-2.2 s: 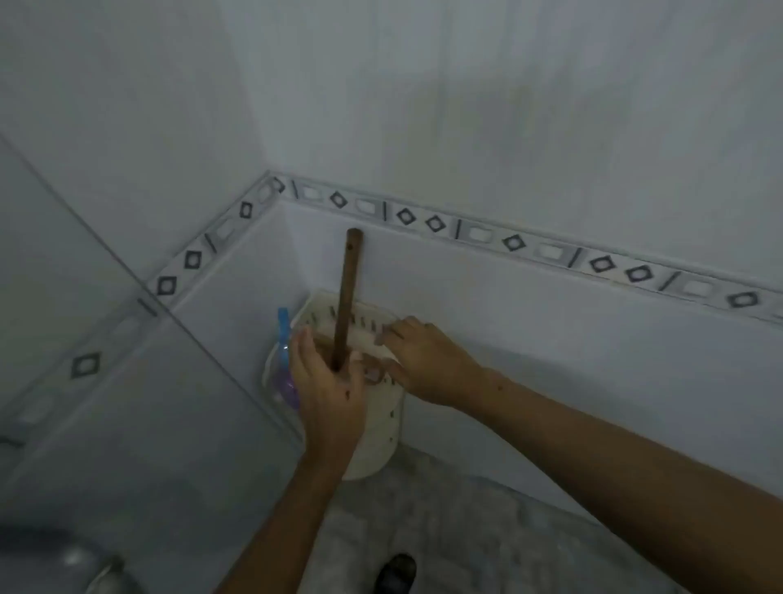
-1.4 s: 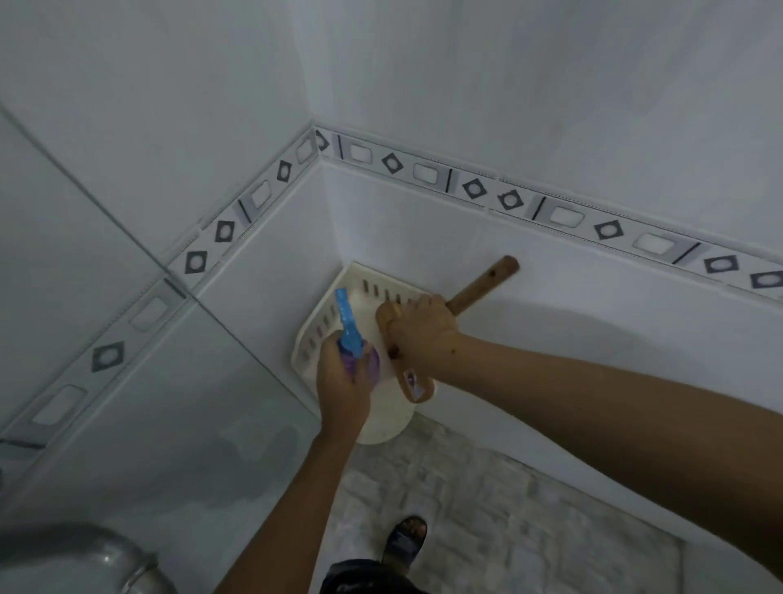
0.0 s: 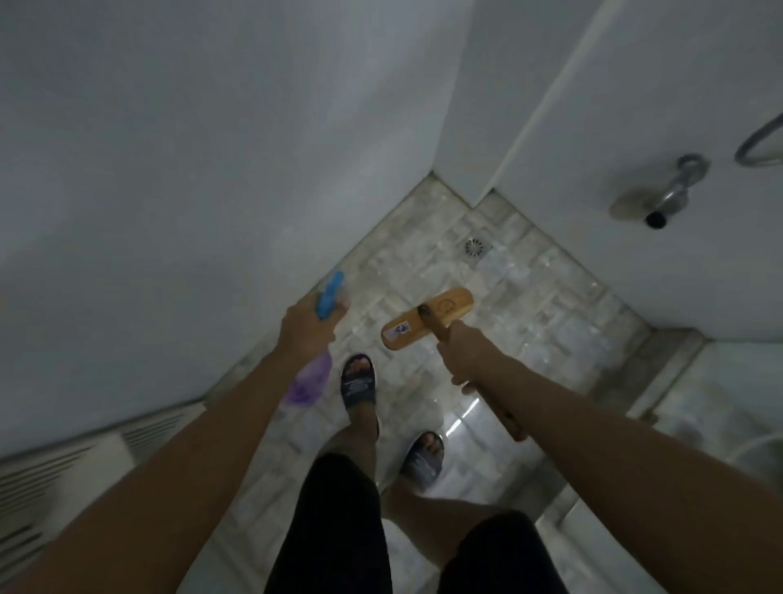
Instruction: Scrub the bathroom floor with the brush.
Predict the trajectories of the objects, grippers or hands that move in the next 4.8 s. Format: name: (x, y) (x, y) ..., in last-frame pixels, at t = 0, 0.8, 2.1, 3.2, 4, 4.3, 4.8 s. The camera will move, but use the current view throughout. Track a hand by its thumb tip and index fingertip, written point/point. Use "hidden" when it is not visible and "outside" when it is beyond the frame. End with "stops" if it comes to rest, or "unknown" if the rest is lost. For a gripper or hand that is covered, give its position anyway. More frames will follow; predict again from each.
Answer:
wooden scrub brush: (429, 318) (381, 293) (360, 276) (365, 269) (416, 282) (437, 278) (433, 265)
purple spray bottle with blue nozzle: (317, 339) (321, 314) (317, 316) (314, 318) (340, 305) (367, 278) (363, 268)
left hand: (347, 300)/(337, 311) (341, 296)/(331, 304) (330, 294)/(326, 287) (323, 297)/(318, 298) (358, 288)/(352, 292) (390, 266)/(381, 269) (377, 250)/(370, 257)
right hand: (438, 345)/(450, 339) (387, 306)/(393, 306) (368, 284)/(374, 281) (371, 278)/(379, 276) (418, 293)/(424, 296) (437, 288)/(444, 292) (434, 275)/(438, 282)

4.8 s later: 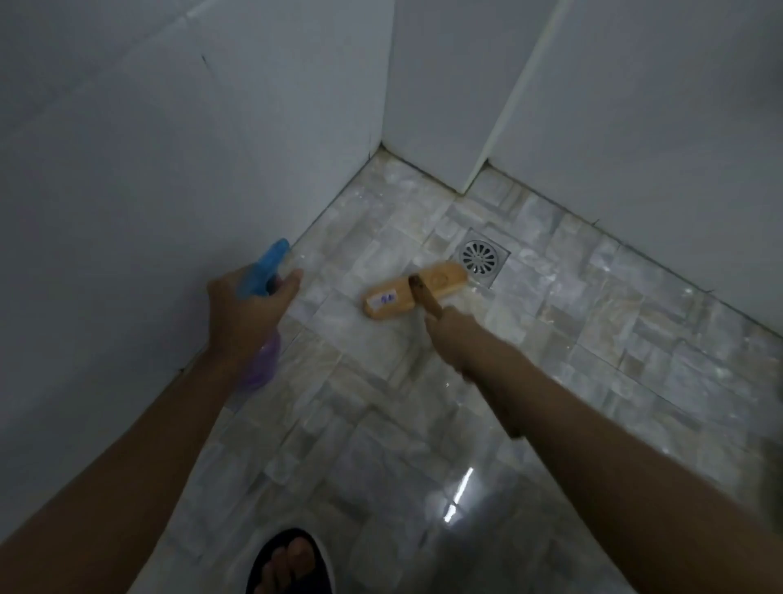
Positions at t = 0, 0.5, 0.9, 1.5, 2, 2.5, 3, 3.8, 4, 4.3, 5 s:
wooden scrub brush: (420, 290) (433, 254) (377, 179) (374, 178) (369, 178) (374, 187) (370, 308) (288, 270) (315, 294) (315, 290) (355, 210)
purple spray bottle with blue nozzle: (258, 318) (242, 316) (247, 313) (245, 313) (242, 315) (237, 316) (214, 371) (172, 415) (164, 416) (158, 421) (153, 419)
left hand: (292, 273)/(278, 291) (265, 270)/(255, 281) (277, 267)/(268, 279) (272, 269)/(262, 287) (269, 270)/(261, 286) (260, 266)/(253, 279) (254, 319)/(238, 344) (214, 356)/(201, 363) (203, 356)/(190, 353) (196, 361)/(183, 363) (192, 360)/(180, 359)
right hand: (427, 311)/(434, 323) (448, 274)/(458, 279) (390, 198)/(405, 209) (389, 197)/(405, 206) (386, 193)/(407, 204) (391, 201)/(413, 213) (390, 330)/(407, 337) (311, 289)/(332, 290) (341, 310)/(357, 308) (338, 307)/(360, 306) (364, 230)/(377, 238)

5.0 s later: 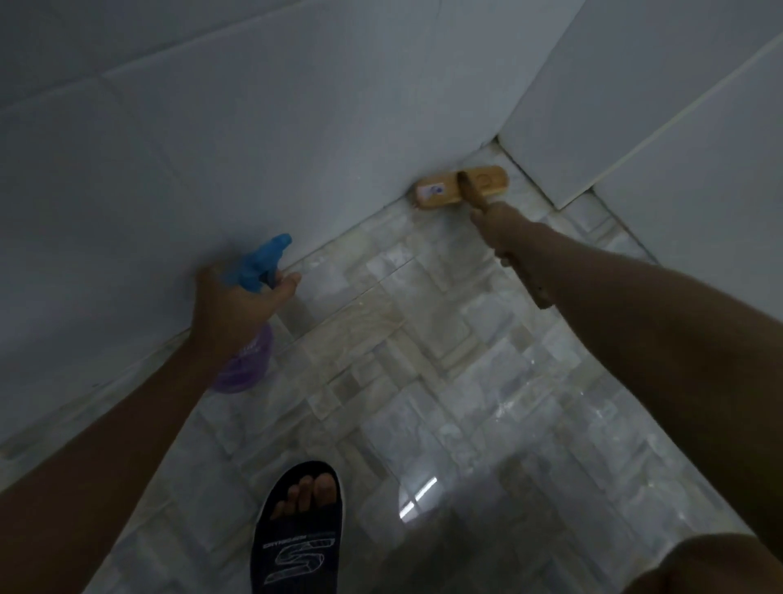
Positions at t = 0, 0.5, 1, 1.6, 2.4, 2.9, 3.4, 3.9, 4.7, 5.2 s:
wooden scrub brush: (466, 189) (461, 182) (370, 268) (350, 311) (309, 293) (390, 387) (443, 397) (430, 384) (384, 324) (505, 351)
purple spray bottle with blue nozzle: (248, 315) (247, 322) (157, 388) (144, 395) (148, 395) (186, 419) (267, 403) (282, 383) (277, 381) (340, 315)
left hand: (296, 273)/(285, 269) (293, 281)/(279, 288) (217, 337)/(197, 360) (200, 341)/(190, 345) (211, 347)/(188, 354) (278, 397)/(243, 382) (345, 380)/(308, 381) (345, 351)/(340, 344) (323, 343)/(312, 352) (395, 286)/(369, 298)
right hand: (468, 211)/(475, 222) (473, 204)/(483, 217) (383, 298)/(399, 308) (369, 342)/(382, 350) (326, 320)/(335, 323) (408, 423)/(420, 424) (462, 437)/(475, 440) (448, 423)/(458, 426) (398, 357)/(403, 363) (505, 380)/(506, 390)

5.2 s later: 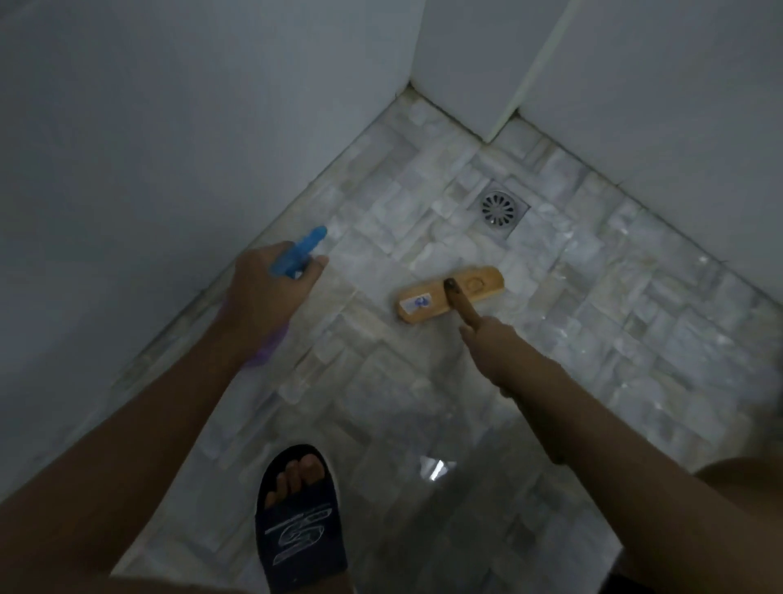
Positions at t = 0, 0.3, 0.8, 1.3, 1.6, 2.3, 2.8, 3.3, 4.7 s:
wooden scrub brush: (455, 295) (434, 178) (429, 146) (434, 160) (419, 144) (448, 186) (543, 243) (585, 181) (592, 221)
purple spray bottle with blue nozzle: (275, 299) (308, 218) (308, 210) (292, 204) (294, 206) (303, 210) (417, 200) (424, 162) (424, 161)
left hand: (322, 257)/(302, 276) (366, 190)/(340, 203) (343, 169)/(327, 190) (319, 156)/(314, 174) (322, 160)/(315, 178) (340, 171)/(326, 191) (467, 191)/(455, 184) (477, 129)/(451, 142) (473, 122)/(448, 140)
right hand: (459, 322)/(466, 332) (446, 213)/(446, 221) (435, 167)/(435, 181) (445, 184)/(449, 199) (429, 166)/(440, 180) (450, 216)/(456, 233) (528, 264)/(520, 281) (566, 210)/(555, 218) (578, 242)/(568, 259)

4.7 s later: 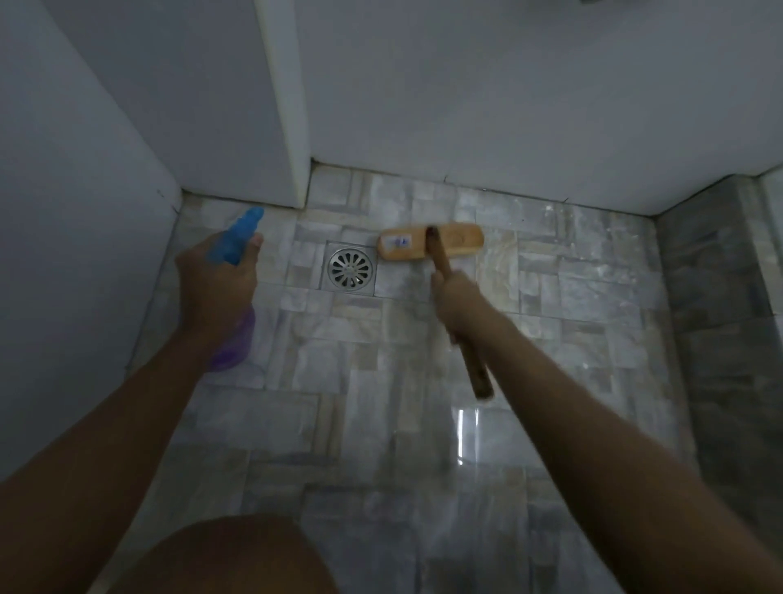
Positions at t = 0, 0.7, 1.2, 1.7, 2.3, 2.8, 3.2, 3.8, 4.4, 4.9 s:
wooden scrub brush: (434, 244) (408, 241) (401, 240) (358, 179) (355, 195) (356, 195) (364, 222) (433, 241) (428, 351) (430, 342)
purple spray bottle with blue nozzle: (230, 293) (232, 291) (228, 292) (215, 293) (221, 292) (223, 290) (223, 294) (229, 291) (234, 380) (250, 431)
left hand: (254, 230)/(246, 251) (269, 234)/(253, 257) (263, 236)/(246, 264) (237, 233)/(229, 253) (247, 236)/(240, 254) (245, 238)/(239, 259) (247, 237)/(240, 255) (252, 230)/(244, 247) (303, 340)/(275, 359) (325, 396)/(297, 415)
right hand: (434, 271)/(436, 287) (412, 270)/(422, 285) (404, 266)/(415, 280) (364, 215)/(364, 221) (345, 233)/(350, 238) (347, 237)/(351, 239) (371, 254)/(381, 260) (431, 270)/(438, 281) (430, 385)/(440, 393) (431, 375)/(442, 381)

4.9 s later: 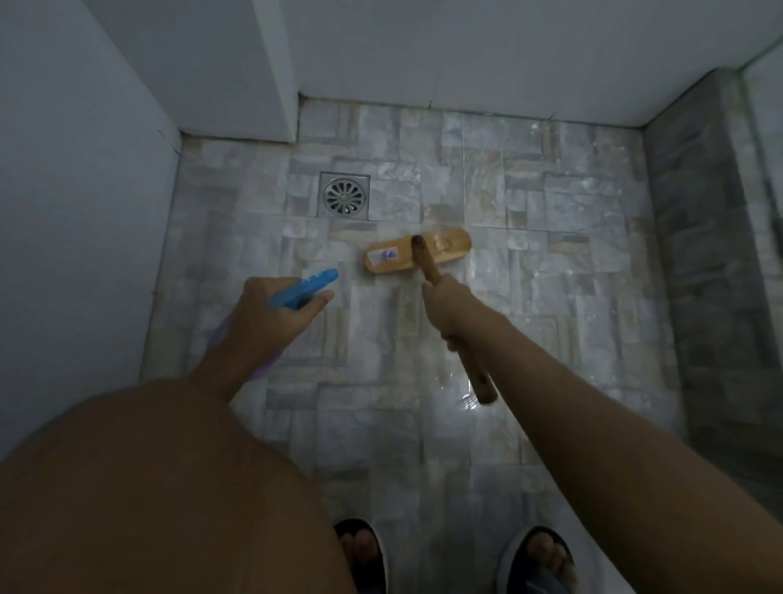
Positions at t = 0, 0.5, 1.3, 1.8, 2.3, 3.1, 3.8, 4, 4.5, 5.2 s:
wooden scrub brush: (421, 252) (431, 343) (410, 345) (389, 413) (368, 422) (462, 414) (436, 268) (431, 251) (521, 399) (607, 431)
purple spray bottle with blue nozzle: (266, 323) (273, 327) (259, 349) (220, 474) (205, 501) (305, 374) (324, 317) (315, 271) (473, 259) (522, 359)
left hand: (328, 293)/(304, 311) (332, 302)/(328, 293) (309, 312)/(294, 327) (270, 422)/(251, 421) (250, 442)/(230, 448) (353, 337)/(323, 342) (373, 284)/(348, 301) (373, 250)/(364, 242) (570, 275)/(522, 263) (598, 383)/(589, 359)
right hand: (423, 279)/(435, 288) (442, 384)/(448, 391) (423, 374)/(433, 382) (421, 440)/(437, 434) (400, 444)/(416, 434) (496, 446)/(515, 448) (440, 299)/(438, 311) (434, 281)/(433, 294) (514, 429)/(507, 446) (592, 450)/(572, 471)

